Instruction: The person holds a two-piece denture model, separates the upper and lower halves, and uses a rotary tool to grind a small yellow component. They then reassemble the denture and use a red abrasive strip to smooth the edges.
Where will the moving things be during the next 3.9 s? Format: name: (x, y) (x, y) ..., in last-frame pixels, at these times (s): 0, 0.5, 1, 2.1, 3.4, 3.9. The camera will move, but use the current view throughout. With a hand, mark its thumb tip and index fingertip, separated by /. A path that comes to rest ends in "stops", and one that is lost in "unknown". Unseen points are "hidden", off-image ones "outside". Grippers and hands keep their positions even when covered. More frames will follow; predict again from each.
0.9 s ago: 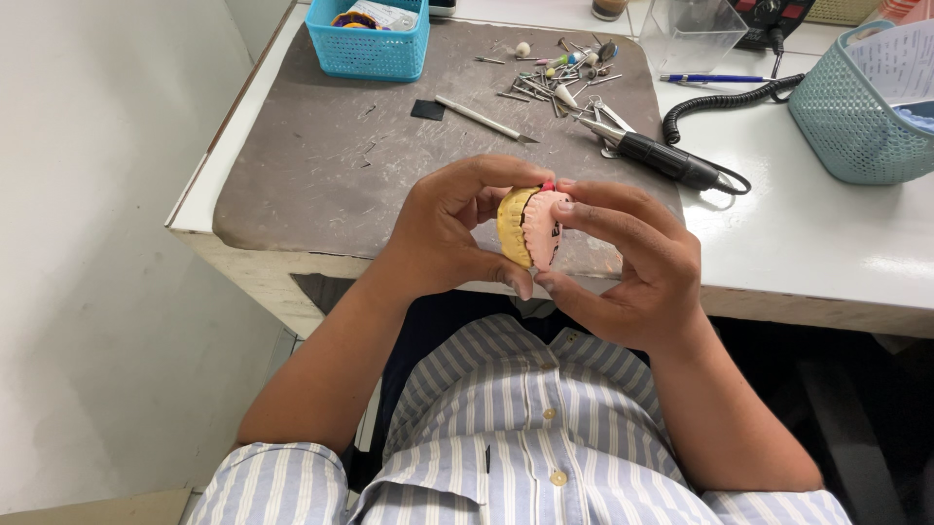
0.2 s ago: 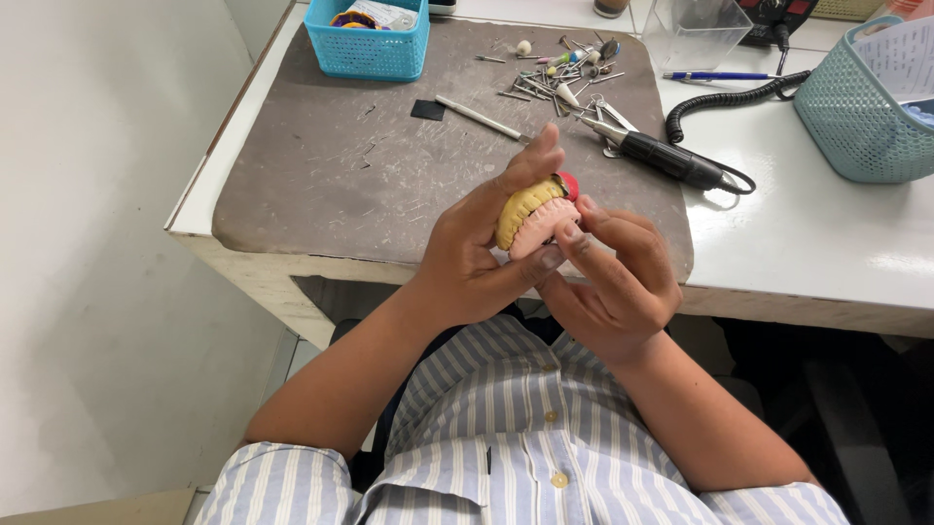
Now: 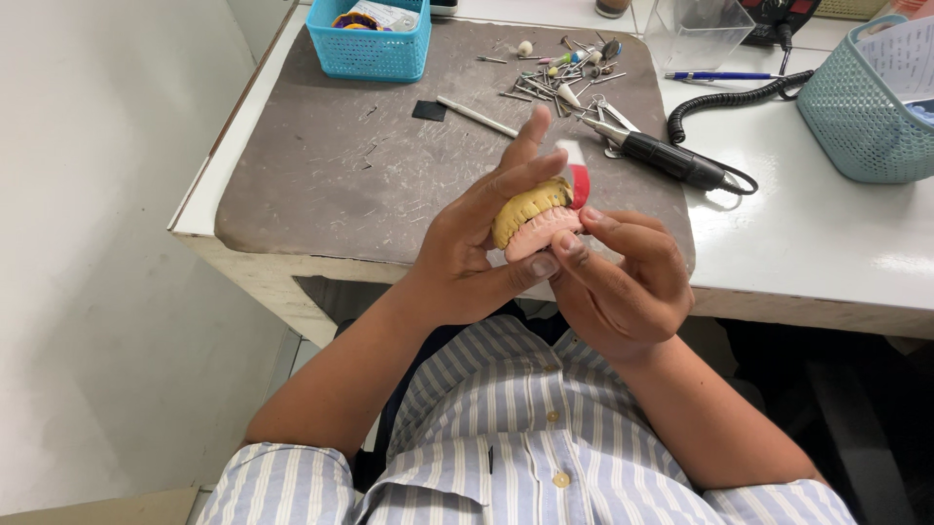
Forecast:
yellow dental model half: (527, 207) (525, 241) (537, 290) (563, 294) (521, 210) (546, 204)
pink dental model half: (543, 232) (531, 270) (544, 318) (556, 319) (544, 231) (568, 229)
red and blue paper strip: (578, 178) (591, 226) (624, 282) (625, 331) (576, 169) (598, 160)
left hand: (555, 260)/(552, 160) (551, 294)/(559, 214) (563, 355)/(579, 266) (568, 345)/(583, 287) (559, 252)/(532, 187) (527, 236)/(556, 175)
right hand: (544, 242)/(559, 240) (527, 284)/(549, 285) (545, 314)/(591, 323) (569, 317)/(607, 237) (536, 265)/(585, 213) (538, 262)/(602, 193)

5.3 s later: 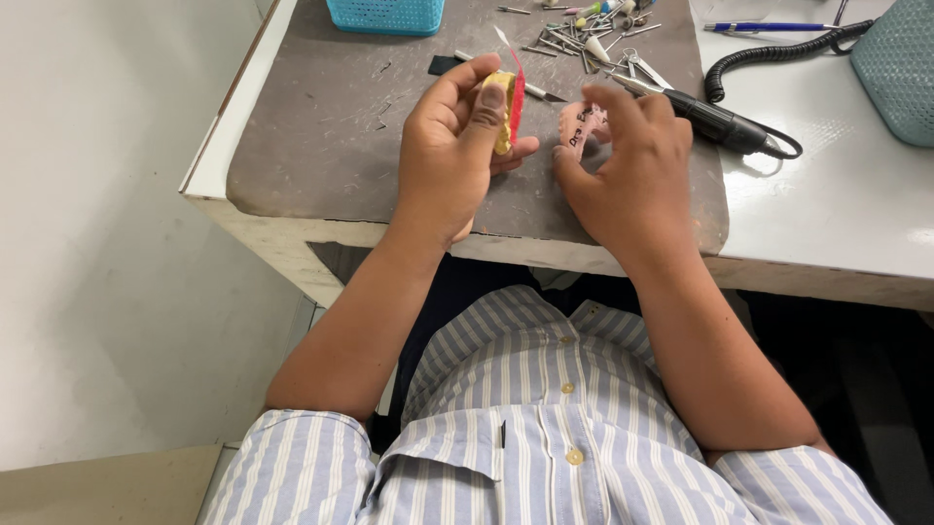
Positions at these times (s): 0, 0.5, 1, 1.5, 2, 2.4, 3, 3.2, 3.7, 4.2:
yellow dental model half: (501, 112) (498, 115) (534, 152) (496, 148) hidden hidden hidden (467, 124) stops
red and blue paper strip: (518, 90) (529, 123) stops
small yellow tooth crown: hidden hidden (558, 141) (569, 132) (559, 149) (551, 158) (526, 147) (532, 157) (519, 158) (547, 174)
black corded rotary tool: (706, 120) (706, 120) (706, 120) (706, 120) (706, 120) (706, 120) (674, 108) (678, 94) (651, 130) (626, 174)
left hand: (495, 90)/(500, 63) (455, 82)/(495, 68) (532, 148)/(553, 115) (485, 124)/(487, 111) (550, 163)/(542, 147) (545, 176)/(539, 164) (513, 157)/(511, 164) (519, 170)/(512, 178) (516, 168)/(506, 172) (542, 187)/(534, 183)
right hand: (568, 152)/(590, 93) (559, 135)/(566, 106) (548, 150)/(567, 131) (565, 142)/(574, 130) (550, 158)/(567, 141) (544, 163)/(563, 150) (641, 138)/(657, 95) (660, 104)/(676, 92) (607, 114)/(624, 130) (535, 197)/(608, 178)

